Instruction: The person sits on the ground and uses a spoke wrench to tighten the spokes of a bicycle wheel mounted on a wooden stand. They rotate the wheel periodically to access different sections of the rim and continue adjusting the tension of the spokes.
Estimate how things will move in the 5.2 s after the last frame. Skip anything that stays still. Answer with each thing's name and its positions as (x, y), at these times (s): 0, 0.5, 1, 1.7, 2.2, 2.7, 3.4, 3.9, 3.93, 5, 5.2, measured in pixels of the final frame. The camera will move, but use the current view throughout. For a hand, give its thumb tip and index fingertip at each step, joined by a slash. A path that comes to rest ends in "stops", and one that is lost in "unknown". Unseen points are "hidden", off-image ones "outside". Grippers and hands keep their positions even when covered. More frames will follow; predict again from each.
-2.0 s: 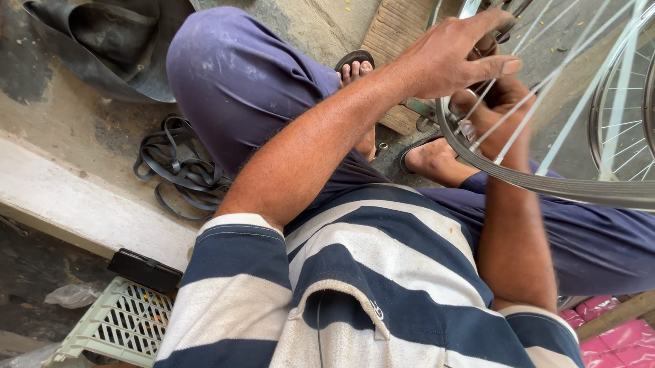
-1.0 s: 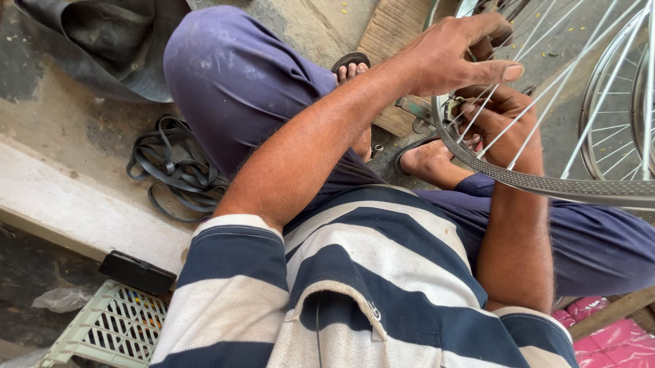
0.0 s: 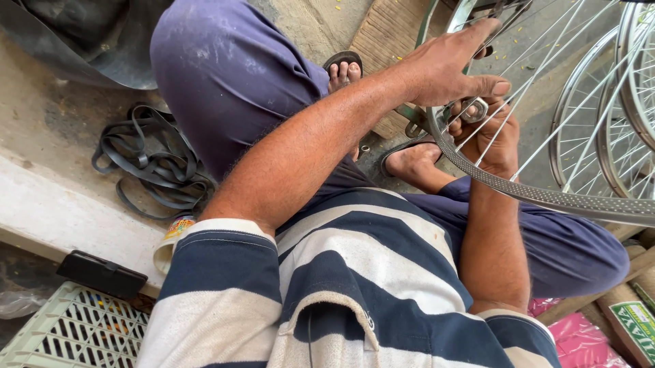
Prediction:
silver spoked bicycle wheel: (553, 92) (552, 89) (549, 89) (542, 96) (540, 104) (555, 114) (545, 122) (532, 140) (531, 143) (539, 86) outside
round metal spoke wrench: (472, 109) (471, 107) (472, 105) (456, 111) (459, 112) (464, 142) (465, 115) (453, 116) (452, 118) hidden hidden
left hand: (502, 90)/(496, 21) (504, 89)/(496, 17) (504, 90)/(495, 19) (500, 94)/(494, 24) (495, 98)/(492, 32) (510, 118)/(499, 43) (479, 88)/(487, 69) (473, 92)/(477, 79) (472, 93)/(477, 79) (426, 118)/(431, 80) (436, 116)/(432, 89)
right hand: (469, 106)/(469, 93) (470, 104)/(470, 92) (470, 104)/(472, 92) (462, 106)/(465, 96) (442, 104)/(452, 95) (477, 157)/(458, 127) (470, 112)/(473, 97) (450, 121)/(454, 104) (448, 123)/(454, 105) (433, 148)/(444, 111) (419, 159)/(430, 141)

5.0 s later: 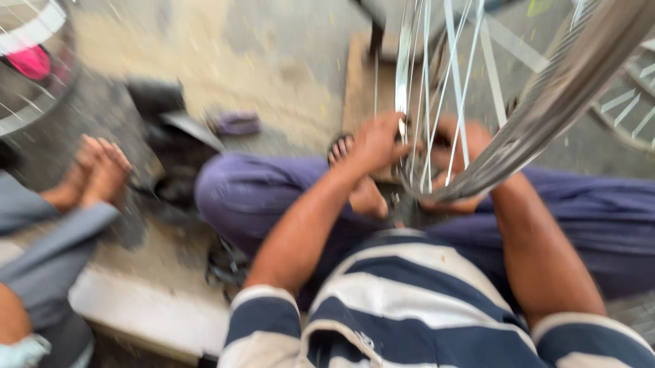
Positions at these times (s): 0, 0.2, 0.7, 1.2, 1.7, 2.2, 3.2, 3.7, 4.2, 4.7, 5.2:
silver spoked bicycle wheel: (491, 72) outside outside outside outside outside (479, 83) (475, 108) (479, 116) (481, 118) (480, 122)
round metal spoke wrench: hidden hidden (420, 155) (407, 124) (427, 142) (441, 125) (460, 103) (448, 116) (429, 141) (423, 151) (426, 152)
left hand: (416, 145)/(404, 116) (422, 140)/(409, 121) (419, 147)/(438, 140) (414, 131)/(399, 122) (419, 148)/(448, 123) (401, 139)/(401, 115) (395, 178)/(400, 157) (393, 182)/(396, 160) (395, 180)/(398, 161) (410, 189)/(406, 164) (401, 175)/(403, 158)
right hand: (427, 168)/(422, 134) (424, 181)/(423, 163) (431, 191)/(426, 173) (409, 168)/(419, 161) (432, 173)/(451, 164) (410, 134)/(407, 124) (446, 114)/(457, 99) (444, 120)/(449, 106) (427, 136)/(422, 140) (421, 145)/(419, 151) (425, 143)/(419, 146)

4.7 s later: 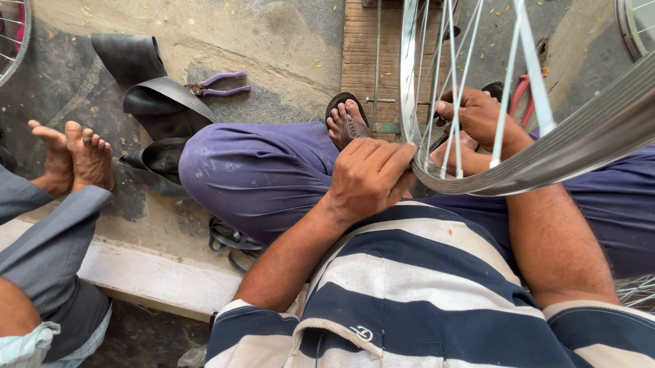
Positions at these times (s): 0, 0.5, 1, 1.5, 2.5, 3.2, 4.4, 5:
silver spoked bicycle wheel: (512, 82) (511, 84) (511, 80) (506, 81) (531, 33) (528, 28) (508, 39) (515, 28)
round metal spoke wrench: (440, 110) (443, 112) (442, 112) (442, 110) (438, 88) (434, 87) (425, 103) (430, 94)
left hand: (422, 171)/(417, 144) (411, 153)/(413, 134) (412, 152)/(414, 135) (415, 167)/(414, 149) (456, 56)/(439, 10) (455, 50)/(437, 4) (453, 63)/(437, 4) (455, 55)/(436, 0)
right hand: (437, 104)/(435, 110) (442, 101)/(435, 104) (443, 100)/(436, 106) (440, 99)/(436, 106) (441, 85)/(439, 77) (442, 72)/(436, 76) (441, 99)/(422, 87) (434, 99)/(435, 81)

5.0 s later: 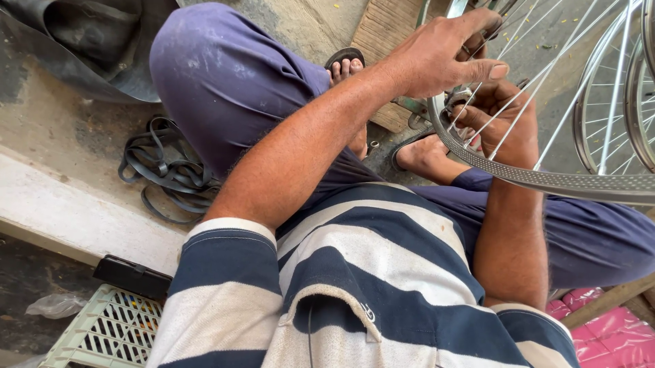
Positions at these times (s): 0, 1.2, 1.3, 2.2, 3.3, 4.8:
round metal spoke wrench: (457, 103) (459, 99) (460, 98) (463, 119) (454, 105) (456, 96)
left hand: (501, 79)/(495, 23) (500, 73)/(494, 16) (500, 75)/(494, 16) (514, 87)/(507, 29) (482, 63)/(490, 52) (484, 83)/(486, 27)
right hand: (461, 110)/(466, 94) (472, 99)/(481, 90) (471, 99)/(481, 91) (471, 111)/(475, 87) (452, 101)/(465, 83) (466, 94)/(466, 81)

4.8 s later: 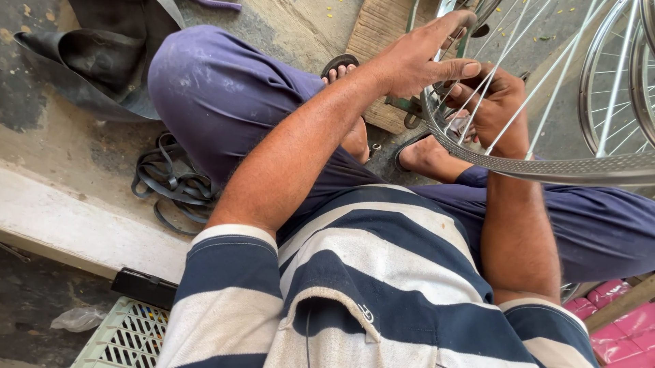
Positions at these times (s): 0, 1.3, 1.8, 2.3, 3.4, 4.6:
silver spoked bicycle wheel: (548, 77) (551, 69) (613, 11) outside (546, 54) (555, 89)
round metal spoke wrench: (443, 90) (445, 94) (451, 103) hidden hidden (476, 75)
left hand: (471, 74)/(469, 19) (459, 61)/(466, 48) (440, 106)/(454, 81) (431, 92)/(443, 53) (423, 144)/(439, 116) (446, 165)/(453, 143)
right hand: (453, 87)/(453, 74) (445, 88)/(449, 71) (459, 102)/(459, 88) (434, 80)/(443, 53) (501, 73)/(502, 65) (487, 74)/(489, 68)

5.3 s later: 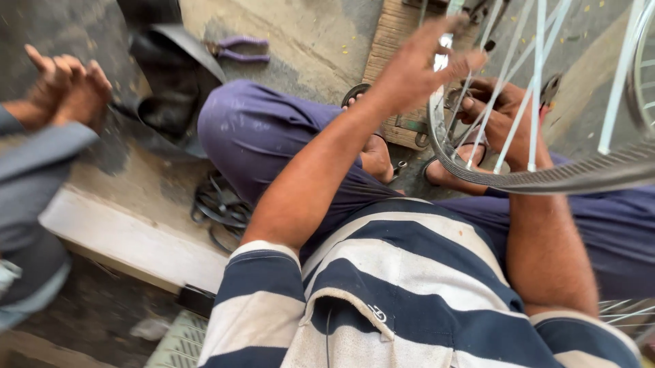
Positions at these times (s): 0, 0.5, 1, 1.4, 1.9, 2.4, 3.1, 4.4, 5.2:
silver spoked bicycle wheel: (542, 82) (557, 76) (557, 71) (552, 66) (552, 69) (552, 71) (548, 75) (566, 68) (575, 42)
round metal spoke wrench: (461, 100) (461, 106) (463, 100) (475, 99) hidden hidden hidden (456, 105) hidden
left hand: (484, 59)/(467, 10) (496, 76)/(487, 32) (494, 76)/(489, 32) (502, 76)/(494, 27) (503, 79)/(496, 31) (504, 80)/(498, 30) (503, 81)/(497, 31) (489, 65)/(484, 18) (477, 82)/(470, 41)
right hand: (466, 100)/(465, 88) (458, 100)/(460, 90) (449, 102)/(453, 65) (470, 83)/(471, 84) (457, 95)/(464, 86) (456, 95)/(463, 83) (454, 105)/(456, 81) (461, 103)/(458, 88) (439, 118)/(444, 94)

